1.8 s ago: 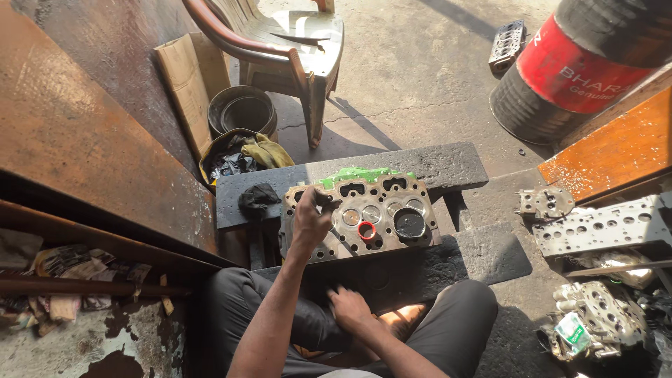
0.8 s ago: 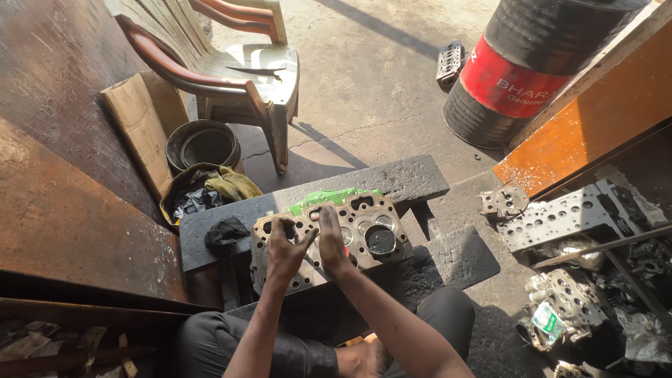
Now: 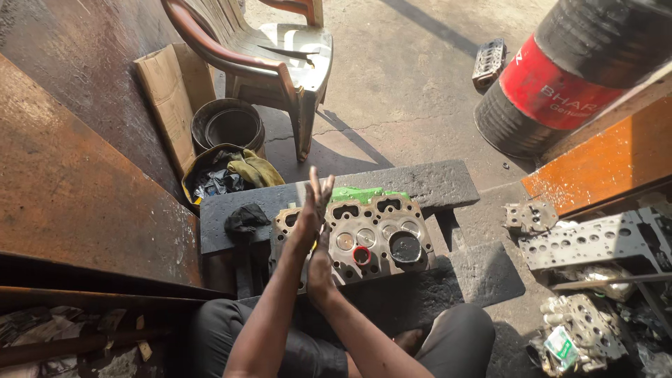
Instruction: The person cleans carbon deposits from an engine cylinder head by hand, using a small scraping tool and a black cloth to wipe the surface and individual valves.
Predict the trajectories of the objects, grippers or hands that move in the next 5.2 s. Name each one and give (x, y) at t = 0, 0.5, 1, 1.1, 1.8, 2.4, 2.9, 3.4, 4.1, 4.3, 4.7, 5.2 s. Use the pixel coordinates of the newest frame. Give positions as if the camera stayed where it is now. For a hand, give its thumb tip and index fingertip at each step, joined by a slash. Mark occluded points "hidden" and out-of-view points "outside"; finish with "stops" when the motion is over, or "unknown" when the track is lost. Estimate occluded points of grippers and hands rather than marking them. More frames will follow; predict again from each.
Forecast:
lapping stick with orange suction cup: (317, 229) (328, 238) (315, 246) (314, 240) (317, 243) (318, 245) (311, 245) (310, 246) (318, 240) (323, 244) (321, 244) (433, 255)
metal engine valve: hidden (327, 252) (319, 255) (318, 247) (320, 251) (320, 250) (314, 251) (314, 249) (317, 244) (322, 248) (321, 251) (365, 238)
left hand: (308, 187)/(314, 175) (306, 289)/(290, 263) (240, 285)/(238, 273) (240, 286)/(239, 273) (238, 288)/(235, 276) (237, 289)/(235, 278) (237, 291)/(234, 279) (235, 290)/(234, 278) (236, 288)/(233, 276) (240, 289)/(238, 275) (251, 236)/(231, 222) (249, 220)/(240, 209)
right hand: (333, 232)/(329, 223) (341, 214)/(334, 204) (326, 231)/(320, 219) (327, 233)/(320, 222) (321, 235)/(325, 230) (324, 239)/(324, 232) (329, 234)/(321, 230) (319, 242)/(322, 236) (324, 239)/(329, 233) (326, 233)/(324, 228) (327, 248)/(329, 235) (390, 226)/(391, 225)

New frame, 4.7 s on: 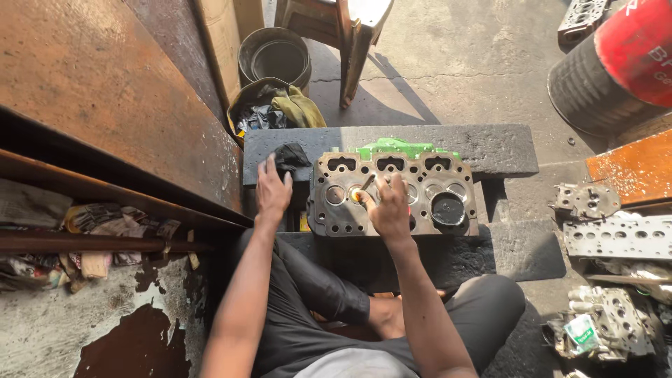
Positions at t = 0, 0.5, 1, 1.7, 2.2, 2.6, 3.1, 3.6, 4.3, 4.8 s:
lapping stick with orange suction cup: (369, 184) (507, 188) (525, 234) (456, 247) (469, 246) (456, 250) (482, 249) (443, 258) stops
metal engine valve: (358, 196) (418, 182) (408, 245) (387, 267) (394, 271) (389, 270) (372, 259) (381, 254) (350, 245) (341, 255)
black greasy rag: (290, 158) (300, 157) (318, 203) (410, 315) (409, 333) (409, 322) (392, 314) (398, 316) (387, 325) (380, 305)
left hand: (288, 173)/(270, 155) (284, 159)/(277, 147) (277, 183)/(277, 170) (379, 263)/(370, 261) (383, 293)/(372, 286) (391, 283)/(381, 275) (351, 281)/(341, 276) (355, 278)/(349, 274) (352, 277)/(362, 264) (342, 269)/(340, 260)
right hand: (364, 195)/(368, 182) (450, 173)/(448, 174) (487, 219)/(471, 228) (422, 240)/(411, 253) (440, 236)/(429, 248) (424, 241)/(413, 254) (449, 247)/(447, 259) (408, 258)/(409, 260) (361, 292)/(348, 283) (375, 270)/(364, 275)

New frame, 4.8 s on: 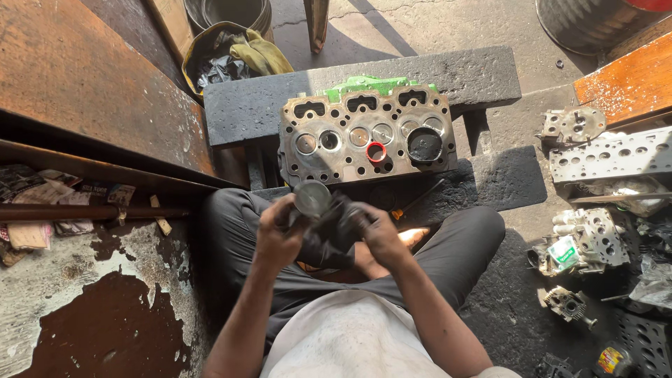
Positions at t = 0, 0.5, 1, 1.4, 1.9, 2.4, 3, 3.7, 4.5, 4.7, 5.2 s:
metal engine valve: (312, 202) (338, 197) (339, 197) (352, 221) (356, 210) (365, 225) (358, 223) (361, 224) (343, 194) (352, 194) (365, 187)
black greasy rag: (335, 233) (345, 227) (349, 231) (349, 230) (376, 233) (363, 243) (359, 254) (357, 253) (370, 255) (395, 249) (400, 229)
left hand: (315, 216)/(311, 206) (333, 198)/(342, 187) (315, 180)/(325, 178) (321, 202)/(315, 185) (339, 187)/(342, 179) (348, 196)/(351, 187) (360, 216)/(337, 205) (358, 211)/(346, 201) (357, 191)/(352, 181) (362, 193)/(362, 183) (368, 193)/(364, 179)
right hand: (350, 213)/(342, 221) (367, 249)/(363, 231) (370, 250)/(377, 227) (382, 247)/(377, 216) (389, 248)/(391, 212) (392, 242)/(365, 208) (379, 245)/(355, 228) (371, 243)/(342, 218) (378, 228)/(360, 244) (410, 227)/(391, 238) (415, 237)/(401, 224)

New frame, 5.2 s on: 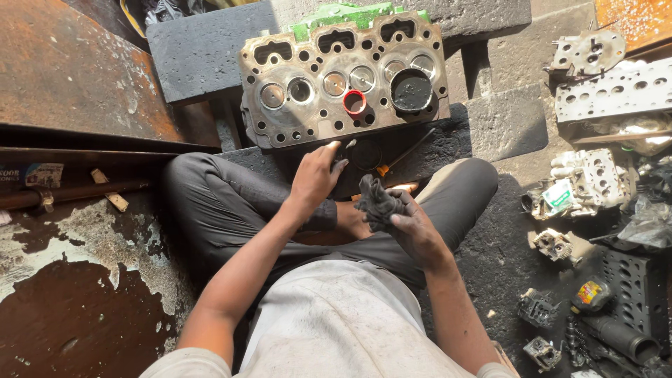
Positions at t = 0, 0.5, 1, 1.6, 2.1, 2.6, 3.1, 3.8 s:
black greasy rag: (378, 204) (327, 206) (394, 210) (433, 216) (429, 204) (296, 105) (288, 115) (285, 112)
dark navy cloth: hidden hidden hidden hidden hidden hidden (304, 200) (299, 213)
small red cap: (354, 102) (354, 102) (354, 102) (370, 105) (389, 108) (380, 111) stops
left hand: (345, 161)/(340, 145) (322, 190)/(320, 194) (342, 148)/(321, 124) (372, 118)/(361, 67) (390, 123)/(374, 69) (319, 198)/(321, 177) (295, 177)/(304, 172) (302, 187)/(309, 189)
right hand: (395, 213)/(381, 198) (351, 213)/(342, 202) (429, 194)/(395, 181) (440, 214)/(431, 200) (426, 205)/(426, 187) (300, 99)/(312, 105) (303, 99)/(309, 100) (293, 99)/(295, 102)

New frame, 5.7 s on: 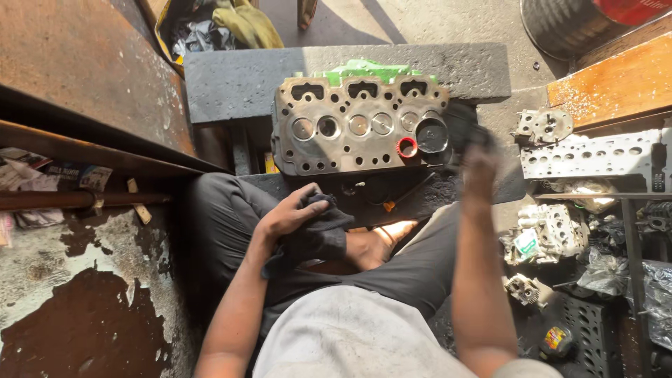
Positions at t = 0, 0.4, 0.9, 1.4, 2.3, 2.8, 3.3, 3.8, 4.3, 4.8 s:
black greasy rag: (469, 131) (488, 187) stops
dark navy cloth: (315, 233) (322, 233) (320, 224) (341, 122) (336, 149) (331, 141) (338, 112) (338, 108) (336, 190) (349, 227)
left hand: (326, 206)/(322, 204) (317, 214)/(323, 197) (277, 183)/(265, 176) (242, 156)/(235, 145) (238, 154)/(233, 142) (237, 152)/(233, 142) (236, 152)/(231, 140) (239, 152)/(233, 139) (236, 158)/(233, 144) (327, 217)/(328, 211)
right hand: (482, 140)/(472, 138) (476, 183)/(478, 183) (344, 245)/(338, 236) (361, 138)/(349, 123) (342, 137)/(345, 137) (331, 116)/(330, 118) (321, 149)/(323, 140) (324, 140)/(330, 138) (341, 172)/(328, 170) (382, 197)/(374, 198)

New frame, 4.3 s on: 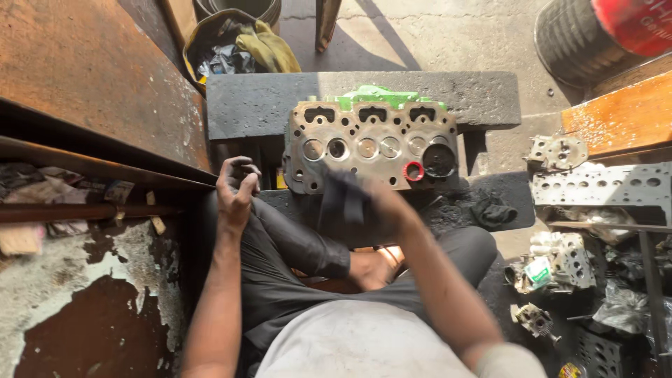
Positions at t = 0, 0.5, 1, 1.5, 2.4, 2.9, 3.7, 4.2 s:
dark navy cloth: (346, 208) (358, 246) (352, 251) (317, 243) (367, 231) (343, 146) (331, 132) (349, 158)
left hand: (254, 173)/(251, 159) (337, 235)/(339, 229) (357, 251)/(366, 239) (267, 193)/(289, 203) (339, 221)/(335, 216) (272, 210)/(264, 198) (264, 203)/(256, 190) (261, 204)/(254, 190)
right hand: (352, 191)/(340, 188) (392, 218)/(384, 219) (365, 265)/(369, 223) (333, 283)/(342, 270) (383, 219)/(365, 213) (348, 157)/(344, 145) (347, 146)/(346, 137) (333, 152)/(343, 146)

